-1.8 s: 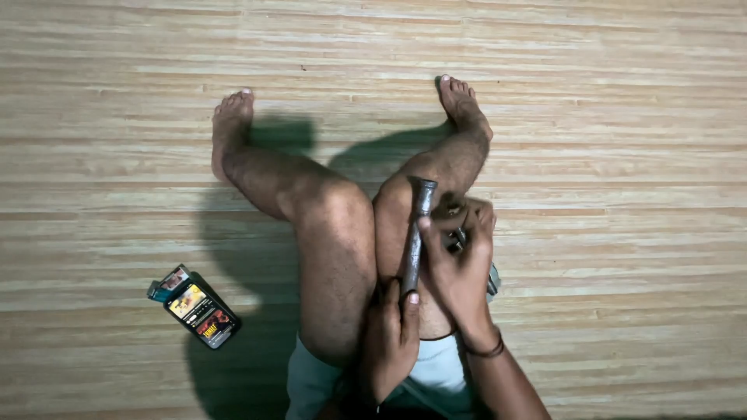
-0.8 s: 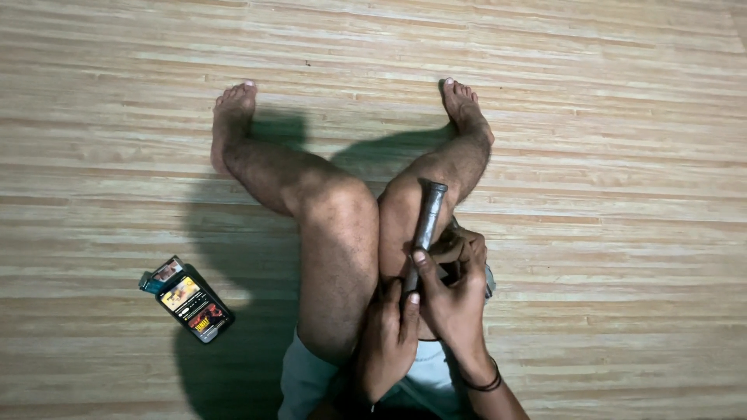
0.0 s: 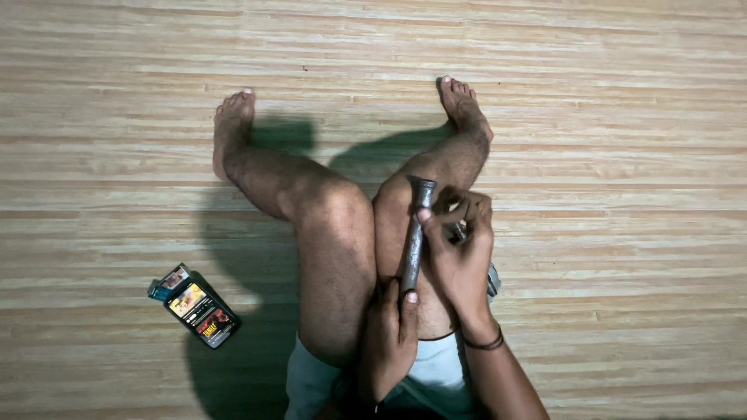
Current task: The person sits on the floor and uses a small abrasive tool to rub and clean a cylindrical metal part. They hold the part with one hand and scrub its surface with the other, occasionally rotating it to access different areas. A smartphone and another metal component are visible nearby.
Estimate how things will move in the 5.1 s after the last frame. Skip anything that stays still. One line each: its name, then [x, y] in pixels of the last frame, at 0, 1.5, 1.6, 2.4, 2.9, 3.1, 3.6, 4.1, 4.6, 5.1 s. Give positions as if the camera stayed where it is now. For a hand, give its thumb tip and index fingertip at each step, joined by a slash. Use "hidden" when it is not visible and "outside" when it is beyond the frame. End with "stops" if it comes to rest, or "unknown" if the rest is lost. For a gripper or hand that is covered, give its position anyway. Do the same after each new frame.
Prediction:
small dark piece of sandpaper: [425, 212] [418, 237] [415, 253] [421, 221] [415, 253] [430, 208] [418, 245] [415, 263] [417, 248] [422, 219]
left hand: [413, 294]/[406, 278] [412, 298]/[400, 279] [412, 296]/[403, 279] [412, 296]/[405, 277] [412, 297]/[410, 289] [416, 298]/[414, 290] [407, 296]/[416, 297] [410, 294]/[417, 329] [402, 288]/[407, 332] [414, 293]/[415, 313]
right hand: [423, 210]/[433, 224] [420, 234]/[429, 255] [413, 250]/[419, 258] [416, 220]/[429, 235] [413, 251]/[417, 265] [430, 206]/[442, 220] [414, 242]/[427, 259] [413, 261]/[419, 274] [412, 247]/[425, 261] [421, 216]/[432, 235]

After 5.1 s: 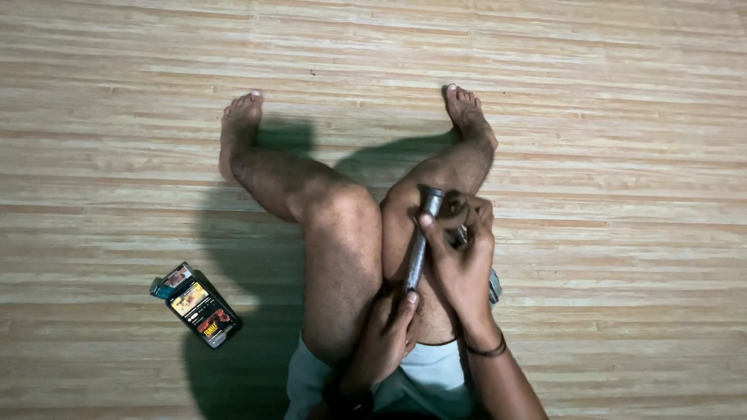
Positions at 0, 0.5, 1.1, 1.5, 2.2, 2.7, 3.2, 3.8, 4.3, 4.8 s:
small dark piece of sandpaper: [426, 218] [421, 210] [429, 204] [443, 230] [438, 215] [426, 252] [424, 267] [420, 262] [432, 221] [438, 205]
left hand: [415, 292]/[416, 313] [411, 288]/[416, 319] [404, 287]/[413, 325] [407, 289]/[416, 332] [409, 287]/[418, 328] [413, 288]/[415, 328] [416, 290]/[424, 325] [414, 287]/[417, 343] [410, 288]/[425, 326] [413, 289]/[423, 329]
right hand: [425, 216]/[435, 234] [419, 209]/[428, 220] [428, 202]/[443, 221] [448, 227]/[459, 246] [437, 214]/[448, 230] [424, 251]/[436, 269] [426, 268]/[430, 281] [418, 262]/[429, 280] [430, 221]/[443, 238] [438, 203]/[447, 220]

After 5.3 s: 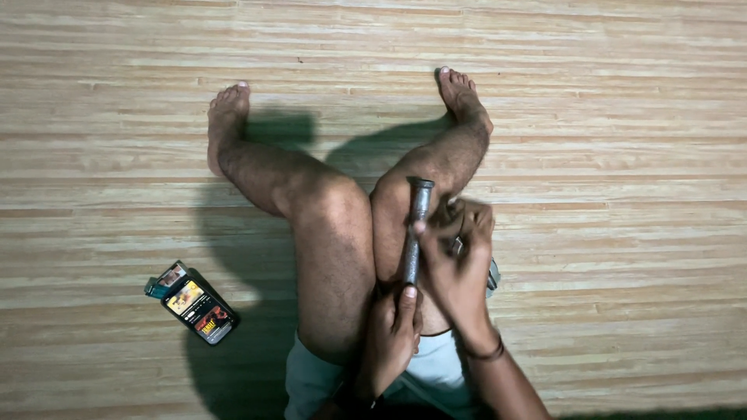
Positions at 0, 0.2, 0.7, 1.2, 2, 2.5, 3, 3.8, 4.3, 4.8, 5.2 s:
small dark piece of sandpaper: [420, 225] [424, 207] [424, 212] [417, 251] [417, 209] [415, 229] [410, 260] [422, 213] [418, 260] [419, 266] [426, 206]
left hand: [410, 287]/[411, 319] [413, 288]/[417, 316] [415, 292]/[419, 316] [414, 291]/[423, 302] [415, 291]/[424, 306] [414, 293]/[421, 306] [408, 289]/[412, 324] [408, 284]/[423, 323] [407, 284]/[415, 324] [403, 283]/[414, 324] [401, 280]/[423, 324]
right hand: [419, 222]/[431, 243] [423, 205]/[434, 225] [423, 211]/[433, 229] [415, 248]/[429, 267] [413, 210]/[427, 226] [412, 226]/[428, 246] [404, 258]/[419, 272] [418, 213]/[429, 227] [412, 256]/[428, 274] [418, 265]/[429, 278] [425, 204]/[438, 222]

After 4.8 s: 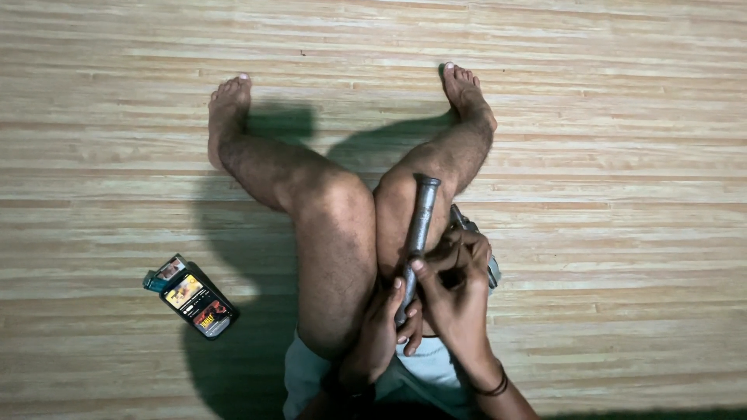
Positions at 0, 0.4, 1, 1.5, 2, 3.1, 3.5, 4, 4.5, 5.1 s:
small dark piece of sandpaper: [417, 260] [425, 199] [412, 263] [414, 210] [409, 200] [414, 248] [423, 227] [423, 203] [420, 201] [415, 247]
left hand: [400, 277]/[411, 319] [399, 274]/[420, 319] [408, 284]/[409, 326] [406, 289]/[418, 296] [405, 287]/[419, 302] [409, 284]/[409, 314] [410, 284]/[416, 322] [405, 283]/[412, 325] [409, 310]/[414, 326] [401, 295]/[409, 323]
right hand: [416, 259]/[426, 272] [423, 197]/[437, 216] [410, 260]/[418, 274] [411, 208]/[421, 228] [407, 197]/[419, 214] [408, 245]/[422, 259] [419, 223]/[428, 239] [419, 199]/[436, 217] [418, 197]/[432, 216] [411, 241]/[430, 261]

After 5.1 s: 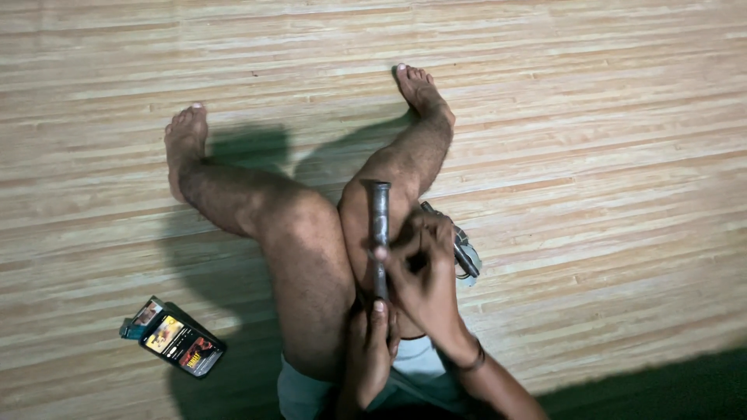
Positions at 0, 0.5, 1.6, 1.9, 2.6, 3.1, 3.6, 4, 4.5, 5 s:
small dark piece of sandpaper: [382, 252] [378, 256] [376, 257] [376, 224] [371, 240] [370, 215] [368, 224] [370, 263] [371, 207] [384, 222]
left hand: [380, 300]/[392, 327] [382, 300]/[392, 330] [381, 301]/[394, 321] [381, 300]/[392, 300] [378, 300]/[388, 331] [380, 301]/[394, 315] [386, 303]/[380, 273] [380, 302]/[378, 272] [381, 300]/[381, 293] [377, 299]/[390, 297]
right hand: [377, 248]/[399, 264] [377, 255]/[394, 267] [372, 255]/[392, 265] [372, 221]/[385, 235] [367, 237]/[383, 249] [363, 213]/[380, 223] [362, 224]/[383, 231] [367, 260]/[383, 274] [370, 204]/[386, 221] [384, 219]/[400, 236]

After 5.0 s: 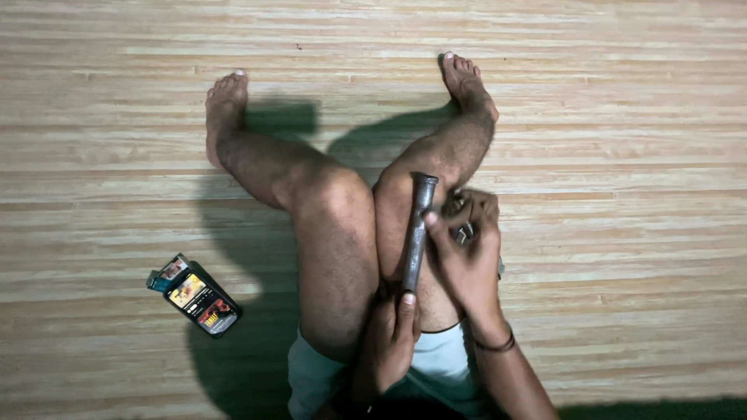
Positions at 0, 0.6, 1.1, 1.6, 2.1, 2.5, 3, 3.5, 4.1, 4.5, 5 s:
small dark piece of sandpaper: [430, 216] [423, 219] [416, 259] [414, 262] [430, 227] [423, 200] [424, 246] [429, 248] [423, 248] [427, 193] [436, 192]
left hand: [408, 293]/[419, 293] [414, 296]/[416, 284] [413, 297]/[409, 272] [414, 299]/[409, 271] [418, 298]/[418, 284] [421, 298]/[419, 283] [419, 295]/[420, 269] [419, 297]/[415, 281] [415, 298]/[423, 302] [414, 291]/[426, 310] [413, 290]/[423, 333]
right hand: [430, 213]/[444, 232] [424, 220]/[437, 241] [413, 257]/[426, 277] [411, 258]/[427, 273] [431, 225]/[447, 252] [422, 197]/[437, 221] [421, 243]/[439, 264] [432, 248]/[452, 273] [421, 245]/[443, 274] [423, 191]/[442, 215] [433, 188]/[454, 209]

